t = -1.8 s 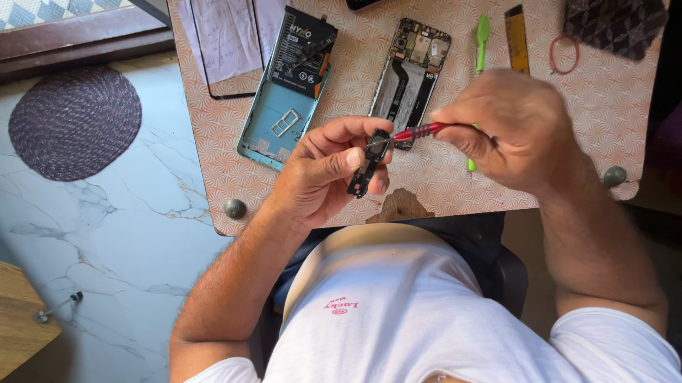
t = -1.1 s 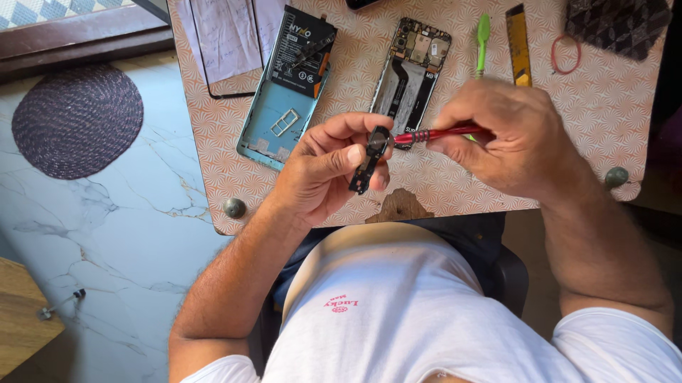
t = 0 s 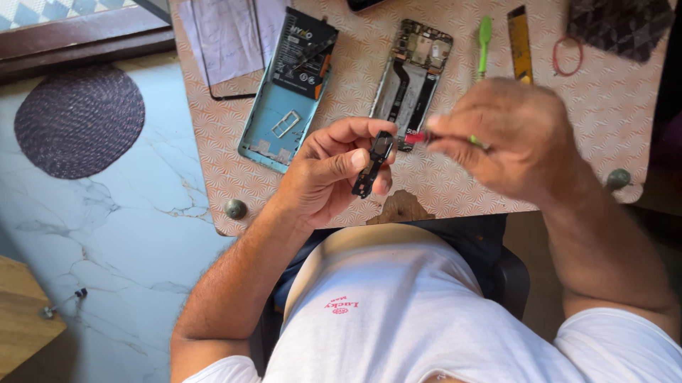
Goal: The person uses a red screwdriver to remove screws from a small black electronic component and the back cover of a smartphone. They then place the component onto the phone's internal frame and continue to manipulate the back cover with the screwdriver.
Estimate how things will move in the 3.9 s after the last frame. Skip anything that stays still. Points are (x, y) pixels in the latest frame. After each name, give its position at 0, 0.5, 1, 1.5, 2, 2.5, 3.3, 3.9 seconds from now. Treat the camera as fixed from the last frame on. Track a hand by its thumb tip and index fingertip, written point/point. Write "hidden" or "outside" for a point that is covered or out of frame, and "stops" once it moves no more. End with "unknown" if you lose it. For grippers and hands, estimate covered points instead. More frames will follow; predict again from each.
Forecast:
red screwdriver: (424, 137) (428, 132) (421, 147) (420, 140) (422, 147) (416, 142) (407, 145) (409, 148)
right hand: (428, 151)/(437, 129) (429, 133)/(442, 126) (426, 160)/(425, 145) (424, 140)/(436, 135) (426, 161)/(428, 140) (413, 148)/(428, 129) (420, 144)/(421, 148) (417, 157)/(413, 137)

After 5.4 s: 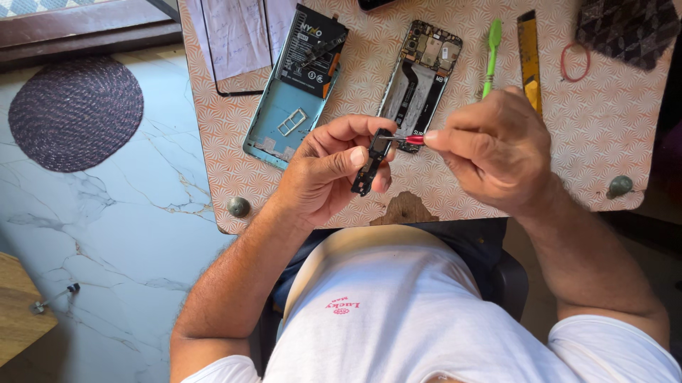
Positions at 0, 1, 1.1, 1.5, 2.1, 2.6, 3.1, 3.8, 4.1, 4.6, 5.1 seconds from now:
red screwdriver: (419, 139) (415, 143) (417, 143) (417, 141) (423, 137) (422, 135) (422, 132) (419, 134) (435, 126) (433, 201) (441, 179)
small black phone component: (372, 162) (374, 160) (374, 161) (374, 163) (376, 163) (378, 163) (376, 162) (376, 163) (375, 162) (397, 152) (416, 138)
left hand: (358, 154)/(386, 128) (361, 154)/(385, 127) (361, 154)/(388, 128) (362, 154)/(388, 130) (363, 156)/(391, 130) (364, 155)/(391, 129) (366, 156)/(391, 129) (363, 156)/(389, 132) (364, 155)/(390, 120) (385, 149)/(382, 123) (410, 138)/(400, 136)
right hand: (424, 142)/(430, 140) (421, 151)/(430, 142) (428, 135)/(432, 143) (429, 133)/(429, 142) (423, 144)/(423, 125) (420, 145)/(423, 122) (420, 142)/(423, 120) (423, 136)/(428, 124) (440, 123)/(448, 115) (399, 186)/(410, 163) (421, 144)/(426, 127)

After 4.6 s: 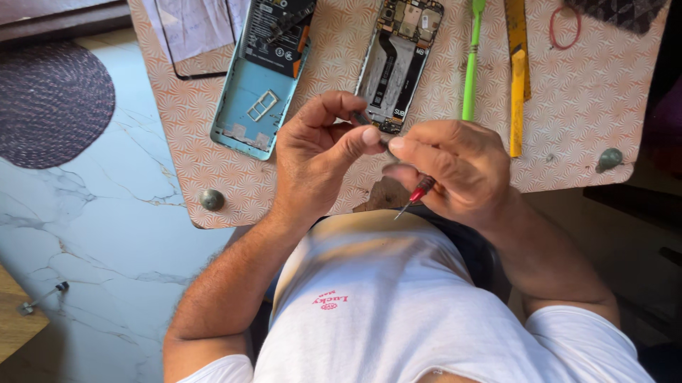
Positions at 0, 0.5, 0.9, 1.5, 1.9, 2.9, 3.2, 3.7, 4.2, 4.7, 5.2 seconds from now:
red screwdriver: (422, 188) (429, 163) (419, 145) (406, 137) (406, 131) outside (459, 15) (484, 15) (475, 112) (467, 163) (478, 164)
small black phone component: (382, 136) (401, 119) (387, 124) (376, 117) (377, 116) (379, 121) (377, 122) (395, 147) (387, 138) (393, 142) (400, 138)
left hand: (368, 134)/(363, 104) (395, 120)/(384, 117) (331, 113)/(330, 88) (348, 121)/(353, 90) (353, 119)/(358, 94) (355, 126)/(359, 96) (357, 125)/(358, 87) (380, 136)/(351, 48) (373, 137)/(361, 76) (378, 142)/(377, 105) (378, 133)/(384, 105)
right hand: (385, 173)/(395, 148) (407, 126)/(411, 107) (398, 145)/(403, 117) (389, 138)/(391, 111) (387, 138)/(389, 110) (405, 35)/(434, 6) (408, 39)/(425, 20) (439, 43)/(445, 28) (426, 152)/(426, 47) (407, 159)/(418, 140) (416, 157)/(433, 121)

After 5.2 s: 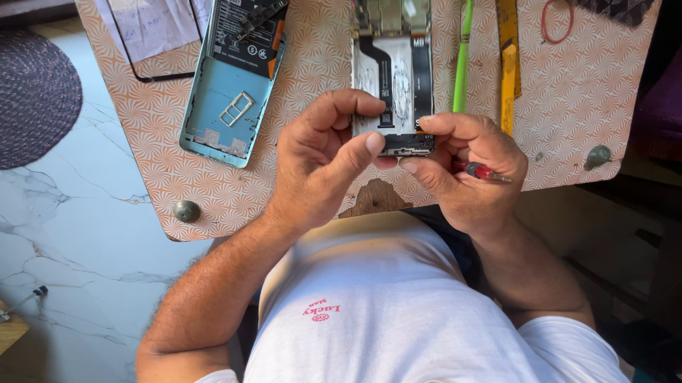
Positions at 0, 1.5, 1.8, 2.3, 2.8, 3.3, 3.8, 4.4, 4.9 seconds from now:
red screwdriver: (477, 170) (478, 154) (479, 136) (471, 152) (459, 132) (454, 98) (489, 94) (310, 58) (262, 96)
small black phone component: (396, 144) (397, 154) (390, 160) (390, 154) (385, 140) (374, 139) (382, 144) (316, 122) hidden
smartphone internal frame: (392, 72) (405, 73) (397, 76) (400, 70) (402, 64) (398, 73) (394, 76) (283, 53) (283, 53)
left hand: (374, 140)/(379, 110) (385, 151)/(350, 76) (355, 154)/(377, 108) (373, 143)/(372, 118) (378, 135)/(364, 96) (368, 127)/(343, 107) (364, 131)/(359, 121) (171, 132)/(159, 127) (163, 114)/(132, 105)
right hand: (414, 163)/(431, 125) (418, 156)/(426, 134) (426, 151)/(426, 131) (408, 156)/(416, 132) (399, 141)/(408, 135) (449, 119)/(443, 88) (512, 107)/(514, 67) (305, 87)/outside (261, 117)/(263, 64)

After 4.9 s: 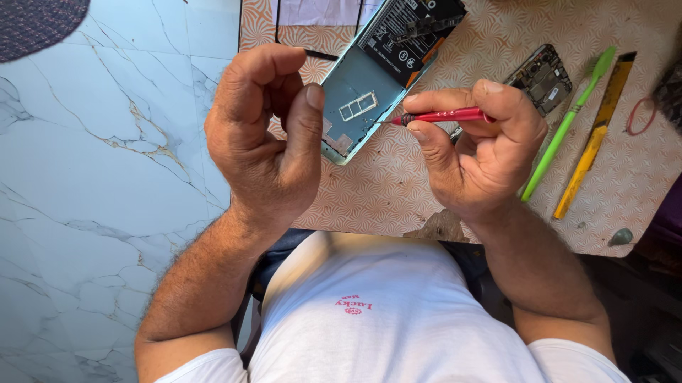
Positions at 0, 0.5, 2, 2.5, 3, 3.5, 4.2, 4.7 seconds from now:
red screwdriver: (439, 116) (423, 123) (423, 115) (427, 117) (421, 118) (425, 117) (430, 113) (434, 112)
left hand: (314, 85)/(297, 65) (316, 90)/(294, 69) (317, 94)/(311, 78) (319, 93)/(313, 82) (316, 95)/(309, 79) stops
right hand: (414, 131)/(473, 92) (396, 138)/(446, 96) (397, 129)/(452, 88) (404, 131)/(464, 89) (400, 131)/(449, 90) (403, 129)/(458, 88) (410, 125)/(471, 85) (413, 123)/(478, 82)

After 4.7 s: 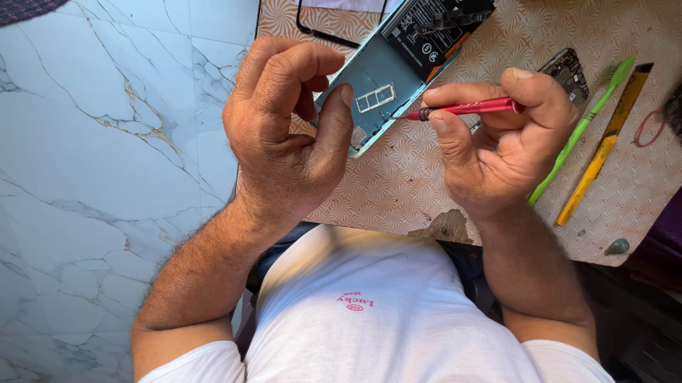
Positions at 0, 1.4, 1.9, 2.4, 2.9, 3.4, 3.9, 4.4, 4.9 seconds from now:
red screwdriver: (460, 109) (464, 104) (502, 80) (496, 95) (664, 86) (681, 96) outside (542, 152) (461, 133)
left hand: (339, 83)/(337, 66) (336, 82)/(334, 59) (344, 97)/(351, 72) (404, 139)/(396, 133) (367, 89)/(345, 102) (356, 76)/(331, 91) (344, 80)/(322, 97) (358, 66)/(353, 71) (334, 89)/(323, 55)
right hand: (435, 119)/(512, 81) (441, 112)/(519, 69) (510, 81)/(560, 18) (505, 107)/(564, 54) outside outside outside (519, 157)/(603, 130) (443, 141)/(499, 110)

